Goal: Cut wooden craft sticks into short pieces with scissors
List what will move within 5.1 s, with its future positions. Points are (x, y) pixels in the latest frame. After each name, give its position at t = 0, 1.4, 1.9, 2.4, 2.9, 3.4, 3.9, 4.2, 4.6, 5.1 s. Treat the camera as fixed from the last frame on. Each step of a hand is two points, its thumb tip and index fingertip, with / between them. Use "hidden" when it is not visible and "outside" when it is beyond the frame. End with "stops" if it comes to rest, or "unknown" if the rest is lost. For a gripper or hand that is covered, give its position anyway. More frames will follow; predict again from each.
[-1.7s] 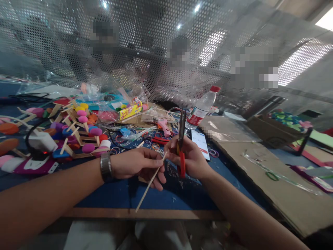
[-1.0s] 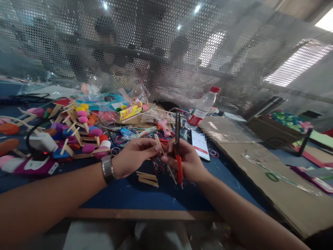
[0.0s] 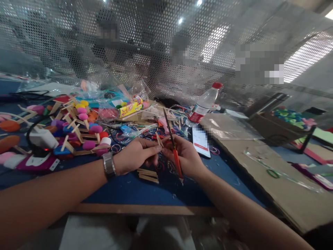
red-handled scissors: (173, 144) (172, 154) (170, 150) (190, 138) (192, 138) (196, 138) (198, 136) (197, 134) (195, 134) (184, 135)
long wooden craft stick: (165, 153) (159, 152) (159, 147) (161, 130) (166, 137) (170, 141) (173, 140) (173, 139) (170, 141) (166, 144)
left hand: (170, 149)/(158, 162) (169, 157)/(155, 153) (164, 149)/(162, 147) (158, 131)/(153, 130) (168, 143)/(162, 141) (168, 151)/(166, 146) (168, 150)/(165, 148) (168, 150)/(164, 148) (166, 150)/(162, 150) (159, 154)/(159, 156)
right hand: (157, 152)/(163, 146) (156, 164)/(162, 156) (161, 156)/(163, 154) (170, 143)/(186, 144) (163, 147)/(183, 143) (167, 145)/(186, 141) (172, 143)/(189, 139) (171, 143)/(188, 139) (169, 144)/(186, 139) (165, 149)/(178, 140)

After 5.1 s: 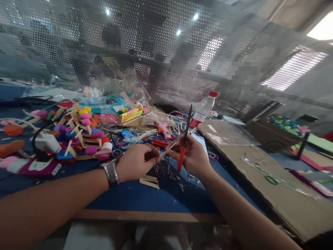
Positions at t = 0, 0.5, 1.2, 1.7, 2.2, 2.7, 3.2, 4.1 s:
red-handled scissors: (184, 141) (185, 140) (179, 152) (180, 152) (180, 154) (177, 153) (174, 154) (172, 155)
long wooden craft stick: (167, 150) (168, 146) (165, 110) (173, 130) (174, 125) (173, 130) (170, 128) (172, 125)
left hand: (160, 159)/(160, 161) (161, 154)/(159, 158) (154, 135)/(152, 140) (158, 145)/(157, 150) (159, 143)/(158, 147) (153, 136)/(152, 139) (153, 136)/(152, 141) (151, 138)/(150, 150)
right hand: (166, 155)/(179, 146) (167, 150)/(178, 144) (173, 155)/(163, 151) (174, 157)/(163, 152) (172, 155)/(167, 156) (167, 155)/(168, 158) (163, 155)/(163, 157) (161, 159)/(163, 160)

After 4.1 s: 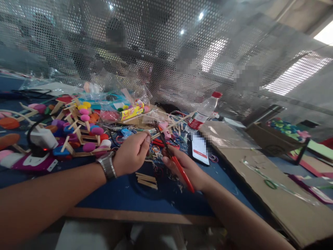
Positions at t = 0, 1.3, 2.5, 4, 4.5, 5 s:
red-handled scissors: (172, 156) (206, 142) (195, 150) (186, 146) stops
long wooden craft stick: (174, 124) (182, 142) (163, 129) (169, 138) (169, 135) (162, 132)
left hand: (152, 137)/(150, 149) (168, 150)/(159, 165) (169, 153)/(165, 163) (165, 165)/(164, 176) (165, 160)/(163, 164) (168, 155)/(162, 158)
right hand: (160, 159)/(163, 160) (171, 153)/(191, 152) (161, 162)/(183, 153) (163, 158)/(180, 153) stops

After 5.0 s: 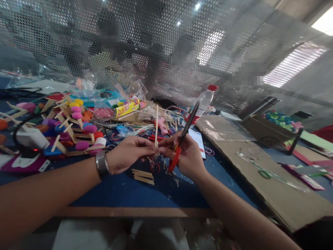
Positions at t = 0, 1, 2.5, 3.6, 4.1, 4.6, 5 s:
red-handled scissors: (181, 140) (179, 155) (182, 144) (199, 160) (187, 161) (184, 162) (182, 162)
long wooden craft stick: (157, 128) (156, 123) (154, 119) (161, 126) (165, 132) (167, 136) (168, 137)
left hand: (163, 150)/(157, 154) (163, 147)/(159, 148) (160, 144)/(155, 147) (159, 150)/(156, 153) (161, 157)/(160, 160) (161, 160)/(161, 163) (162, 161)/(160, 164)
right hand: (157, 153)/(175, 146) (157, 156)/(168, 152) (159, 155)/(168, 144) (193, 169)/(188, 168) (179, 169)/(177, 169) (178, 169)/(174, 169) (174, 169)/(175, 169)

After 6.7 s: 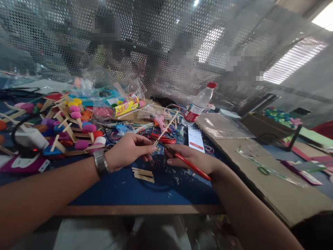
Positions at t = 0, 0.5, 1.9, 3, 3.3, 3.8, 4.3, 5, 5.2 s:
red-handled scissors: (178, 156) (175, 150) (167, 152) (163, 151) (165, 148) (166, 149) (168, 150) stops
long wooden craft stick: (166, 128) (166, 127) (165, 127) (162, 122) (166, 121) (167, 121) (165, 121) (168, 125) (168, 124)
left hand: (159, 150)/(155, 150) (148, 156)/(148, 156) (160, 145)/(154, 145) (154, 129)/(150, 135) (153, 134)/(149, 145) (150, 136)/(147, 149) (151, 137)/(145, 153) (152, 140)/(144, 154) (152, 140)/(145, 151)
right hand: (164, 161)/(173, 160) (164, 155)/(170, 154) (162, 159)/(156, 153) (158, 160)/(151, 144) (161, 157)/(153, 143) (157, 160)/(151, 146) (164, 153)/(151, 144) (164, 163)/(152, 147) (165, 163)/(153, 151)

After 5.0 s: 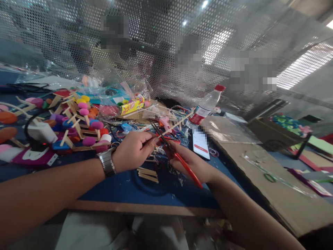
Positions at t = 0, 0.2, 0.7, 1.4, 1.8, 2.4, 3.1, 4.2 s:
right hand: (169, 163)/(157, 146) (170, 163)/(158, 150) (164, 158)/(155, 143) stops

